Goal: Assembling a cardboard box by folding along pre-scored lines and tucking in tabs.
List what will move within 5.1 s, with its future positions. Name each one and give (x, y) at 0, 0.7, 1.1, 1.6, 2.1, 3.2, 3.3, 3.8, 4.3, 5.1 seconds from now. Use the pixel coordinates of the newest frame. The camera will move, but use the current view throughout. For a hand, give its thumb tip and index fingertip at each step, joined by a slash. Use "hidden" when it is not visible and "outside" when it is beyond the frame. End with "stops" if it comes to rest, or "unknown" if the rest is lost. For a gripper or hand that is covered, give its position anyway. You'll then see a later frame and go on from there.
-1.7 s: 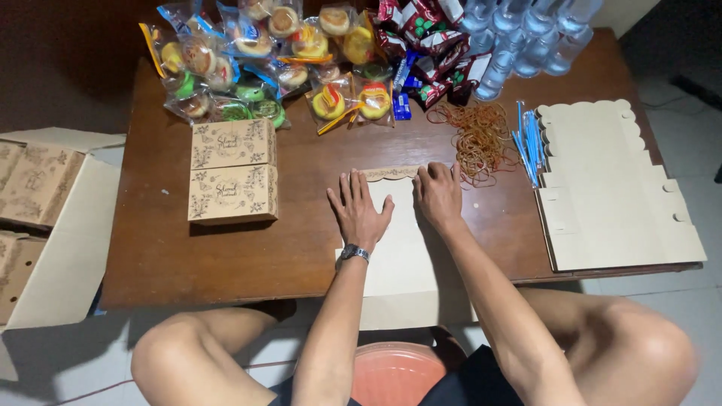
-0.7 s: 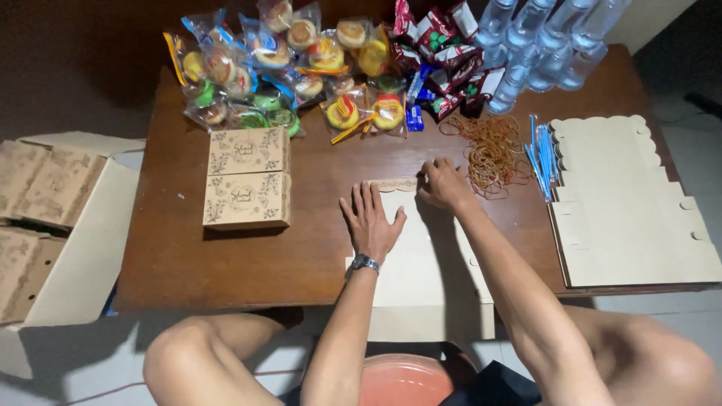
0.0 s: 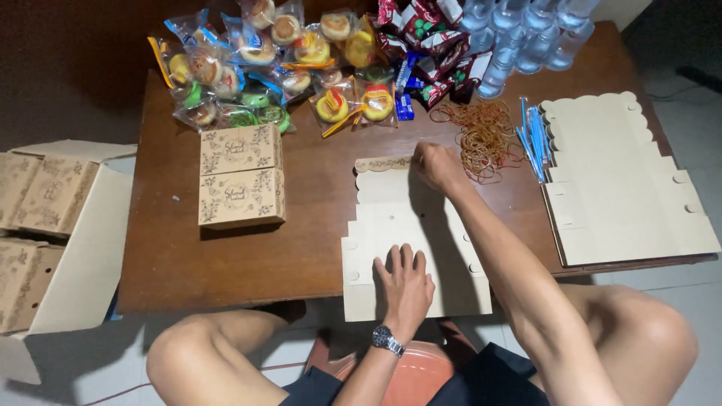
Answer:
flat scalloped cardboard box blank: (414, 239) (405, 253) stops
left hand: (426, 275)/(421, 254) (419, 269)/(409, 248) (414, 264)/(407, 258) (397, 226)/(379, 200) (390, 229)/(378, 202) (398, 224)/(381, 198) (413, 224)/(405, 198) (394, 227)/(391, 202) (362, 229)/(355, 203) (421, 300)/(409, 270)
right hand: (417, 166)/(417, 164) (421, 224)/(417, 221) (418, 238)/(416, 235) (417, 240)/(416, 237) (366, 223)/(374, 202) (409, 218)/(428, 194) (410, 219)/(427, 193) (409, 219)/(427, 194) (409, 218)/(427, 195) (407, 220)/(396, 201)

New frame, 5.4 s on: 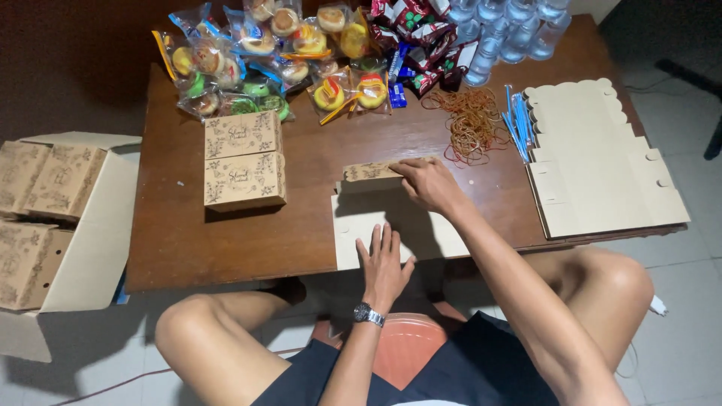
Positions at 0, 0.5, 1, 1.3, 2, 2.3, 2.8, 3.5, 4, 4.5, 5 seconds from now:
left hand: (413, 259)/(398, 234) (406, 274)/(397, 253) (409, 273)/(394, 264) (398, 222)/(392, 216) (383, 211)/(371, 187) (380, 210)/(371, 186) (385, 209)/(370, 185) (418, 204)/(405, 183) (386, 207)/(377, 185) (353, 216)/(338, 197) (348, 218)/(342, 205)
right hand: (404, 181)/(390, 170) (404, 243)/(396, 222) (397, 252)/(396, 231) (397, 249)/(396, 234) (386, 218)/(390, 205) (376, 208)/(382, 185) (414, 201)/(432, 175) (419, 207)/(432, 178) (415, 204)/(432, 179) (414, 203)/(431, 177) (402, 254)/(394, 221)

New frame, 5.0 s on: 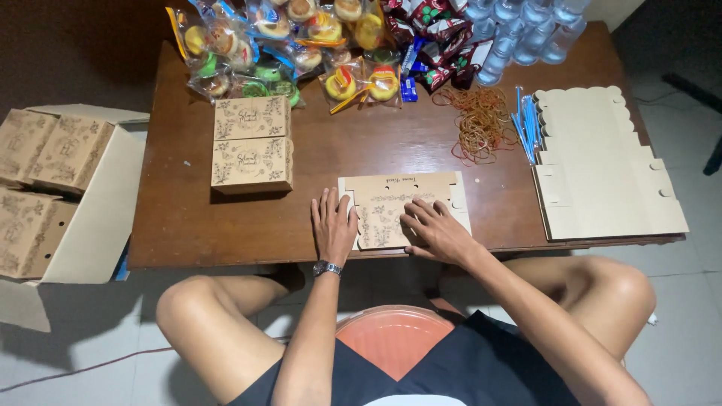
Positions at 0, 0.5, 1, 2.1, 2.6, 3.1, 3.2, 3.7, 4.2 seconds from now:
flat scalloped cardboard box blank: (404, 211) (404, 207) (402, 183) stops
left hand: (353, 210)/(348, 197) (353, 209)/(348, 200) (354, 211)/(349, 203) (423, 247)/(432, 228) (424, 247)/(426, 225) (424, 246)/(417, 221) (422, 245)/(417, 221) (419, 235)/(422, 206) (422, 242)/(421, 220)
right hand: (405, 249)/(400, 216) (424, 173)/(427, 170) (416, 137)/(414, 124) (456, 221)/(467, 220) (454, 223)/(453, 218) (460, 217)/(461, 213) (449, 222)/(451, 216) (429, 235)/(437, 214) (437, 237)/(436, 224)

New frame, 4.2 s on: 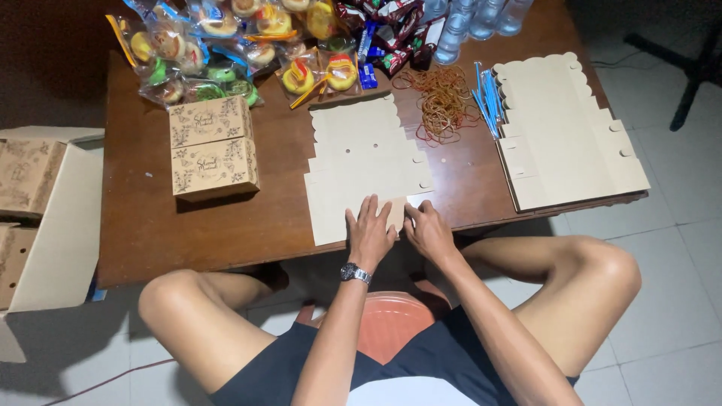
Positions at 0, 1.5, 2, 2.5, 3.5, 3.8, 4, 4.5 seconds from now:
right hand: (407, 220)/(406, 208) (405, 214)/(407, 198) (422, 183)/(434, 178) (402, 188)/(397, 182) (392, 177)/(395, 159) (397, 180)/(396, 165) (401, 190)/(399, 176) (407, 214)/(404, 199)

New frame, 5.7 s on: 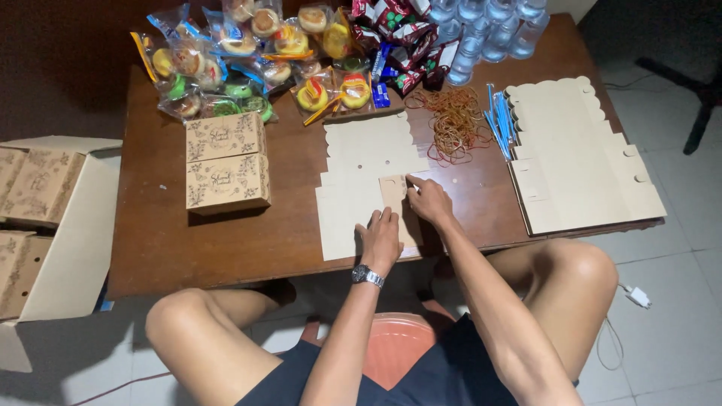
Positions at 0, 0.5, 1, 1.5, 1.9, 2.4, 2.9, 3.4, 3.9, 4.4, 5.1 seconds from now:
left hand: (400, 244)/(395, 219) (399, 218)/(395, 195) (401, 220)/(396, 190) (399, 221)/(395, 191) (399, 221)/(394, 189) (399, 223)/(391, 182) stops
right hand: (411, 190)/(406, 179) (416, 166)/(427, 165) (410, 167)/(422, 161) (410, 151)/(410, 155) (400, 169)/(402, 161) (399, 170)/(400, 154) (408, 181)/(403, 169) (409, 200)/(406, 186) (410, 237)/(414, 221) (414, 257)/(418, 243) (401, 222)/(413, 208)

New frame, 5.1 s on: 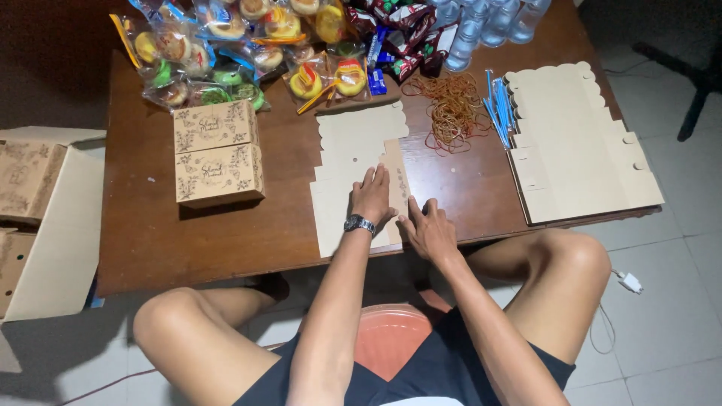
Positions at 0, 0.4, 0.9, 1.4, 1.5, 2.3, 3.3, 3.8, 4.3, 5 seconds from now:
left hand: (398, 212)/(387, 171) (397, 213)/(387, 171) (402, 196)/(389, 172) (392, 164)/(388, 112) (391, 165)/(389, 112) (388, 168)/(386, 120) stops
right hand: (401, 216)/(412, 200) (398, 179)/(404, 166) (396, 152)/(406, 137) (393, 157)/(411, 127) (394, 158)/(411, 127) (394, 148)/(391, 133) (399, 158)/(394, 143) (398, 169)/(396, 148) (396, 147)/(392, 132) (393, 134)/(389, 120)

